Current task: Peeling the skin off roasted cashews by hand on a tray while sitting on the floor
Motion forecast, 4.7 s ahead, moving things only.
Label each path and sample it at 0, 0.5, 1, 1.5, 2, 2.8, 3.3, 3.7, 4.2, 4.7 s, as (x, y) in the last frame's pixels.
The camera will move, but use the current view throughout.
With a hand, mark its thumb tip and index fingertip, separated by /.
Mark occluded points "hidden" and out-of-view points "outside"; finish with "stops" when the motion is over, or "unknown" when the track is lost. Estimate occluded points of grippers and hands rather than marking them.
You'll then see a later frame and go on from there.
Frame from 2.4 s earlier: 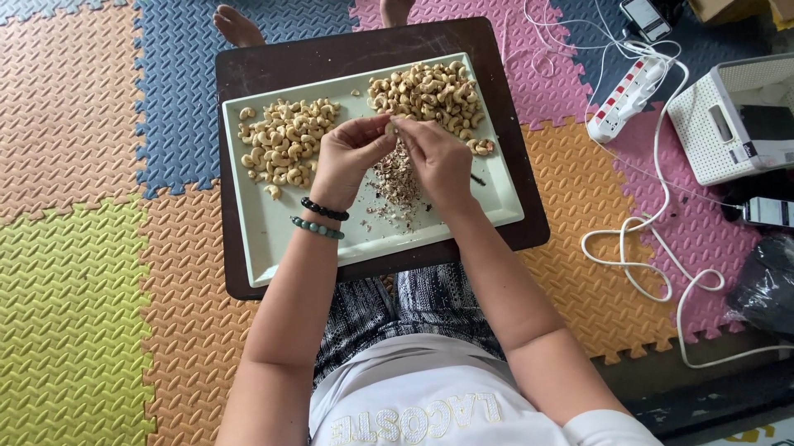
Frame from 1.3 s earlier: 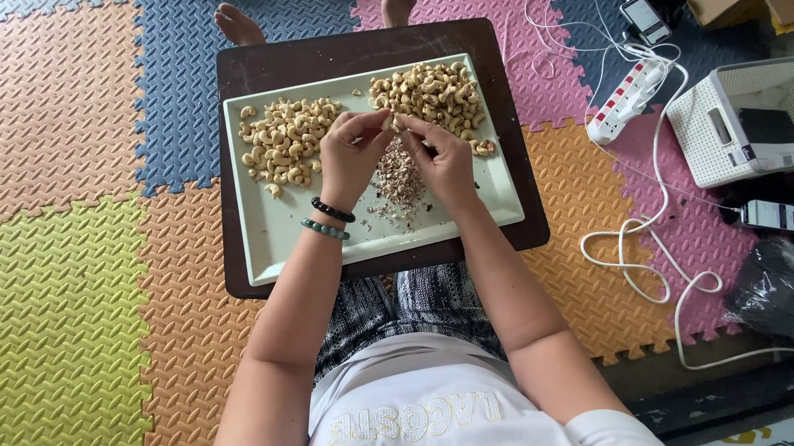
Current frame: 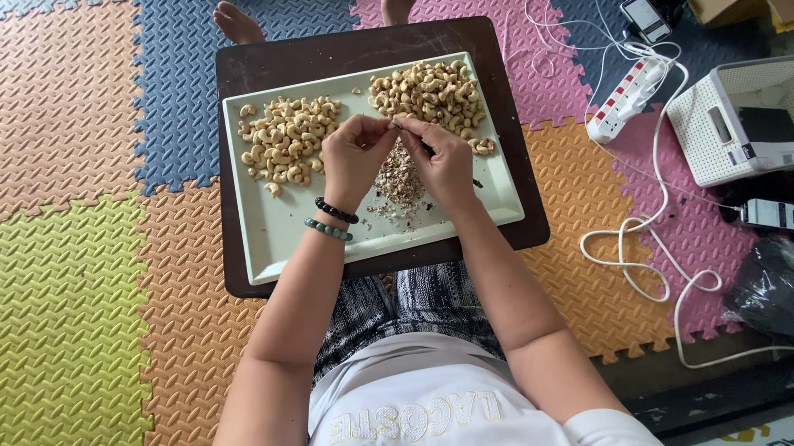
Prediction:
small black-handled knife: (427, 149) (497, 129) (489, 135) (438, 131) (436, 137) (437, 148) (431, 146) hidden hidden hidden
roasted cashew: (396, 121) (296, 121) hidden hidden hidden hidden hidden hidden hidden hidden
roasted cashew: (486, 145) (476, 137) (465, 129) (403, 117) (398, 137) (387, 124) (396, 124) stops
left hand: (394, 132)/(386, 125) (306, 107)/(299, 104) (392, 131)/(394, 119) (388, 128)/(389, 109) (391, 136)/(395, 128) (377, 120)/(380, 117) (392, 131)/(391, 119) (389, 129)/(389, 119) (393, 133)/(387, 122) (393, 130)/(388, 115)
right hand: (400, 133)/(397, 123) (487, 118)/(492, 86) (461, 145)/(464, 99) (412, 117)/(437, 72) (396, 141)/(414, 95) (415, 127)/(408, 112) (405, 133)/(400, 121) stops

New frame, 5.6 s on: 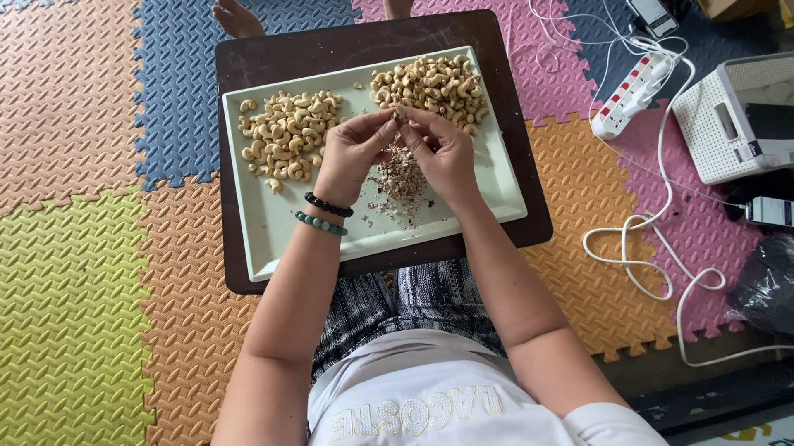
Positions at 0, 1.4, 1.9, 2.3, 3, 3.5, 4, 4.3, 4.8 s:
small black-handled knife: (432, 142) hidden (437, 133) (433, 143) (433, 141) (451, 137) (447, 145) (441, 139) (439, 138)
roasted cashew: hidden hidden hidden hidden hidden hidden (421, 135) (409, 128) (407, 123)
left hand: (393, 124)/(392, 113) (396, 125)/(395, 117) (386, 125)/(391, 110) (385, 122)/(391, 112) (393, 122)/(395, 114) (385, 118)/(393, 113) (329, 103)/(316, 82) (403, 133)/(400, 123) (396, 131)/(395, 117)
right hand: (401, 127)/(400, 107) (406, 123)/(402, 115) (409, 121)/(404, 112) (403, 128)/(400, 111) (400, 126)/(399, 113) (425, 116)/(420, 98) (423, 142)/(423, 94) (402, 135)/(417, 91) (410, 128)/(421, 95)

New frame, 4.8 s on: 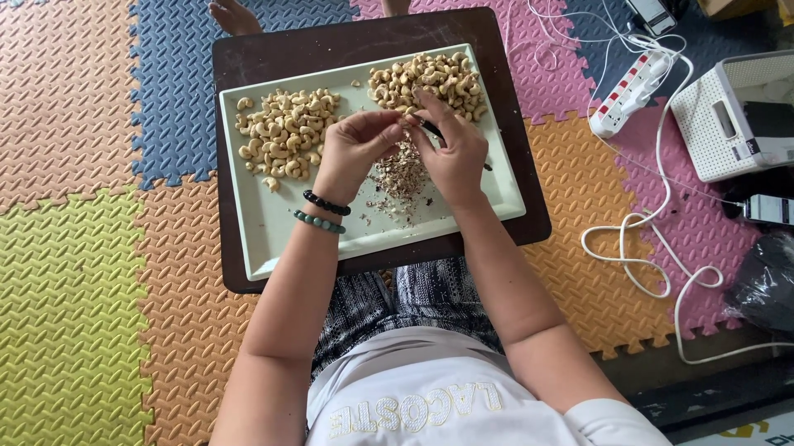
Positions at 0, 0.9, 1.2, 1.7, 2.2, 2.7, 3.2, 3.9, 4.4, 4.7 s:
small black-handled knife: (439, 135) (427, 145) (426, 147) (424, 147) (424, 145) (426, 146) (428, 143) (427, 146) (432, 138) (433, 139)
roasted cashew: (407, 120) (391, 114) (387, 116) (389, 119) (391, 119) stops
right hand: (410, 125)/(421, 92) (396, 132)/(394, 117) (398, 132)/(395, 119) (398, 132)/(392, 120) (401, 129)/(394, 120) (399, 128)/(396, 118) (403, 125)/(399, 119) (396, 129)/(395, 123) (405, 124)/(401, 117) (413, 121)/(410, 103)

